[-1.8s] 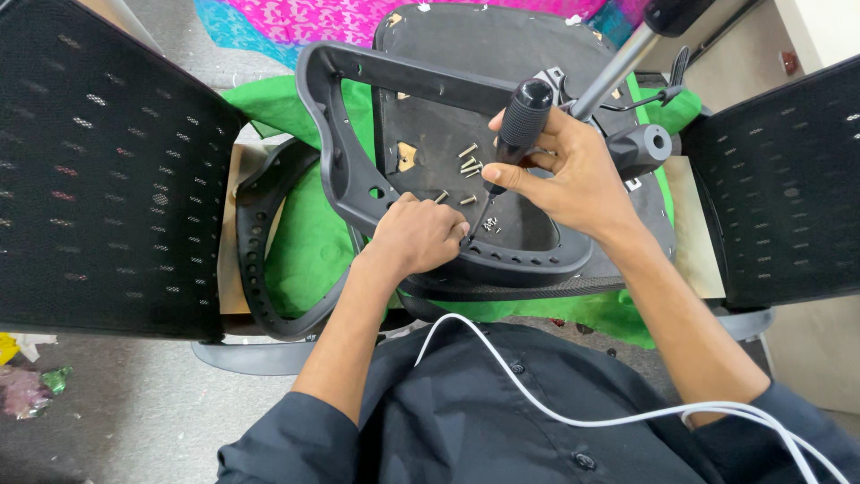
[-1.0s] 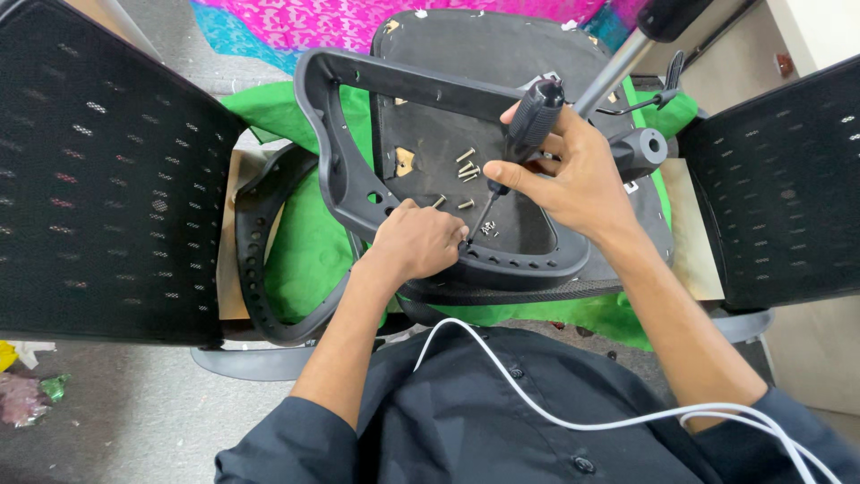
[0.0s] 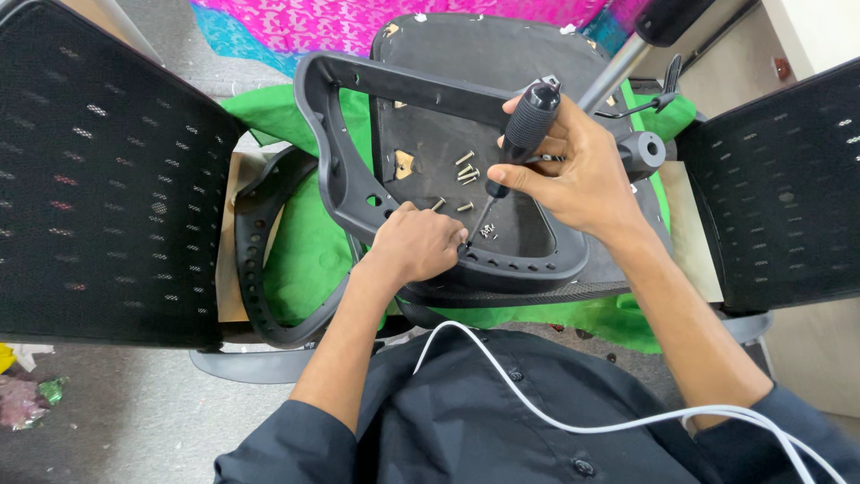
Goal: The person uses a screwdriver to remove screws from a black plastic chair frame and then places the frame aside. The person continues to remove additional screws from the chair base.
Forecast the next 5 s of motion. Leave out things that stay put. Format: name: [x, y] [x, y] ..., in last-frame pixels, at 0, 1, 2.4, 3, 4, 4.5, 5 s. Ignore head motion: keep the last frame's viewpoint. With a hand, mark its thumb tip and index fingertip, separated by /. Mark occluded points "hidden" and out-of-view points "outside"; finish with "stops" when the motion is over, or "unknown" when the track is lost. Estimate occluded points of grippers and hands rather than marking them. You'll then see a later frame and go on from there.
right hand: [495, 177]/[511, 115] [503, 167]/[511, 102] [497, 168]/[508, 108] [488, 174]/[506, 118] [497, 163]/[513, 88] [492, 169]/[513, 112] [500, 161]/[517, 110]

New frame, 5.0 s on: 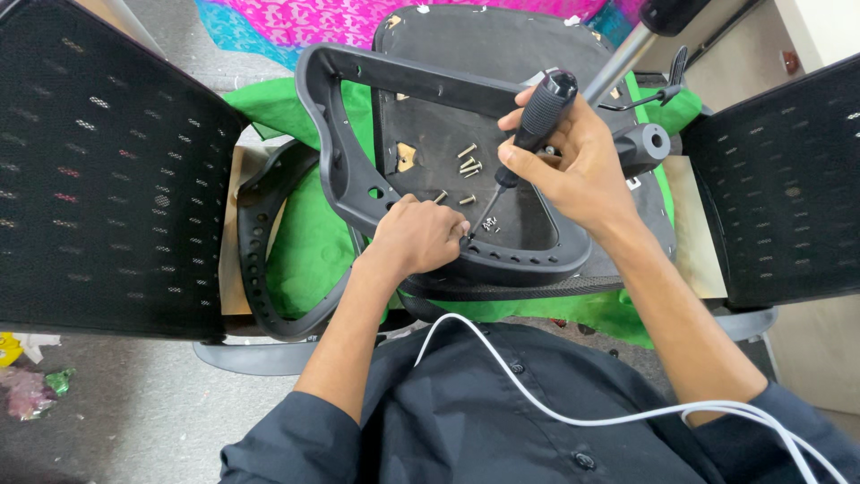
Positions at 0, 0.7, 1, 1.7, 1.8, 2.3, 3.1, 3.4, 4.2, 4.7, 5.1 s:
black-handled screwdriver: [528, 134] [531, 134] [528, 134] [528, 136] [525, 133] [551, 128] [593, 137] [597, 136] [623, 134] [615, 133] [573, 137]
left hand: [461, 228]/[455, 238] [461, 229]/[454, 237] [461, 229]/[453, 239] [460, 229]/[452, 240] [460, 230]/[454, 239] [454, 231]/[458, 234] [488, 234]/[488, 210] [491, 222]/[491, 211] [488, 229]/[496, 223] [407, 188]/[405, 186] [375, 211]/[335, 211]
right hand: [503, 154]/[521, 102] [505, 162]/[515, 109] [491, 177]/[503, 116] [495, 170]/[509, 121] [497, 165]/[512, 104] [537, 146]/[550, 93] [579, 141]/[603, 98] [583, 143]/[608, 99] [611, 138]/[642, 96] [600, 137]/[635, 98] [551, 148]/[583, 107]

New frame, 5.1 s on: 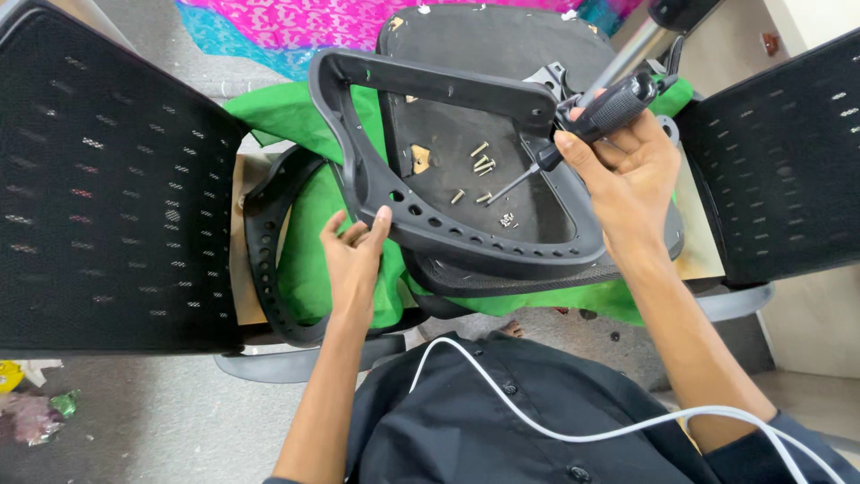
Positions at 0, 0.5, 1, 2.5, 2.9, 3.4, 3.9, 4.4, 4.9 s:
black-handled screwdriver: [583, 130] [580, 136] [609, 125] [528, 136] [503, 138] [489, 145] [491, 147] [492, 142] [501, 146]
black plastic armrest frame with holes: [383, 191] [394, 193] [405, 218] [452, 204] [449, 206] [451, 208] [452, 191] stops
left hand: [386, 212]/[344, 213] [417, 209]/[415, 202] [423, 241]/[420, 223] [434, 205]/[433, 147] [429, 210]/[427, 155] [432, 210]/[435, 157] [473, 214]/[474, 202] [479, 214]/[471, 201] [483, 215]/[479, 202]
right hand: [562, 142]/[591, 99] [555, 145]/[591, 105] [587, 132]/[621, 89] [506, 156]/[532, 107] [486, 168]/[490, 114] [491, 173]/[465, 125] [477, 190]/[472, 144] [492, 181]/[476, 138] [483, 189]/[483, 147]

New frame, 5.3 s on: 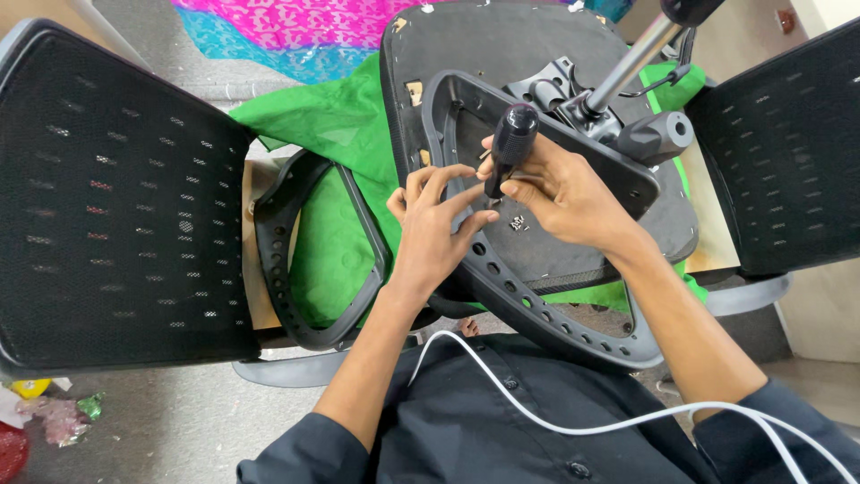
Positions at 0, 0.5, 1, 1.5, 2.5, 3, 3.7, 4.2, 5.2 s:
black-handled screwdriver: [508, 148] [511, 158] [510, 151] [516, 154] [537, 155] stops
black plastic armrest frame with holes: [469, 223] [473, 242] [461, 212] stops
left hand: [496, 221]/[485, 192] [498, 208]/[488, 184] [500, 206]/[489, 172] [496, 218]/[489, 182] [444, 215]/[425, 171] stops
right hand: [505, 191]/[490, 145] [494, 206]/[491, 161] [503, 190]/[494, 144] [504, 194]/[500, 144] [504, 188]/[517, 147] [517, 187]/[517, 125] [514, 189]/[515, 142] [511, 189]/[512, 132] [503, 186]/[518, 146]

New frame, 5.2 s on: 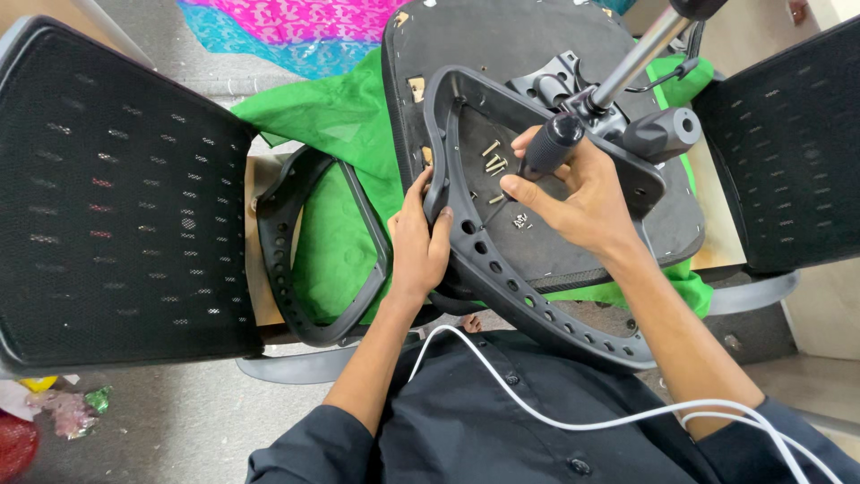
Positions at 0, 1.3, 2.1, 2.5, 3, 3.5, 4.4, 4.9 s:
black-handled screwdriver: [543, 155] [543, 146] [552, 156] [549, 146] [553, 153] [562, 154] stops
black plastic armrest frame with holes: [464, 215] [463, 215] [462, 216] [462, 214] [462, 213] [462, 212] [463, 212] [479, 242]
left hand: [447, 213]/[428, 171] [447, 214]/[428, 173] [448, 215]/[429, 173] [446, 214]/[428, 172] [446, 213]/[427, 171] [447, 213]/[428, 170] [448, 212]/[429, 169] [471, 218]/[493, 199]
right hand: [506, 186]/[522, 145] [516, 184]/[526, 129] [517, 186]/[529, 134] [520, 183]/[534, 121] [513, 185]/[531, 123] [534, 178]/[546, 107] [549, 185]/[549, 109] [537, 190]/[546, 127]

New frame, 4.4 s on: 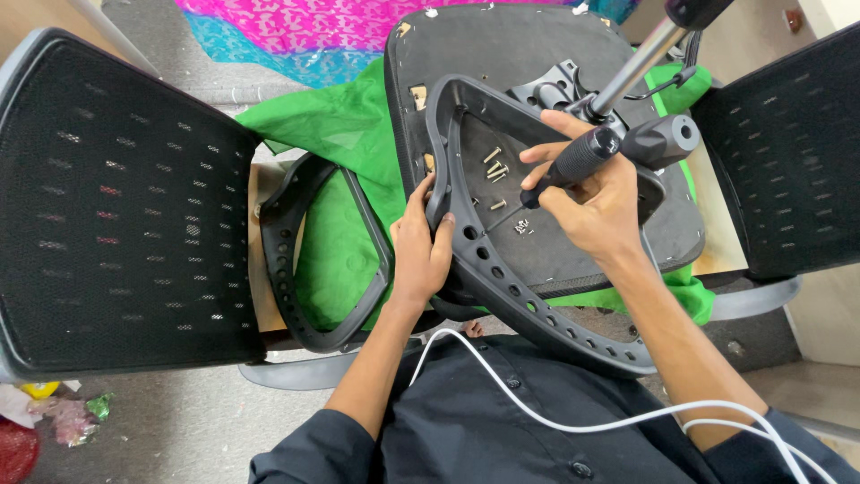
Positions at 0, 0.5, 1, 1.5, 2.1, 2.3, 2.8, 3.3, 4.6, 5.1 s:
black-handled screwdriver: [564, 169] [563, 169] [567, 169] [566, 167] [579, 172] [580, 177] [581, 179] [593, 198] [594, 209] [594, 211]
black plastic armrest frame with holes: [464, 221] [480, 250] [465, 235] stops
left hand: [449, 220]/[430, 178] [472, 226]/[493, 207] [486, 214]/[478, 209] [479, 234]/[485, 209] [482, 235]/[483, 227] [478, 232]/[481, 232] [480, 236]/[481, 231] [478, 234]/[480, 229] stops
right hand: [548, 194]/[548, 119] [537, 198]/[545, 138] [535, 196]/[549, 124] [533, 197]/[550, 153] [548, 198]/[555, 144] [557, 206]/[555, 155] [545, 206]/[566, 152] [547, 212]/[574, 162] [566, 232]/[584, 180] [556, 234]/[599, 160]

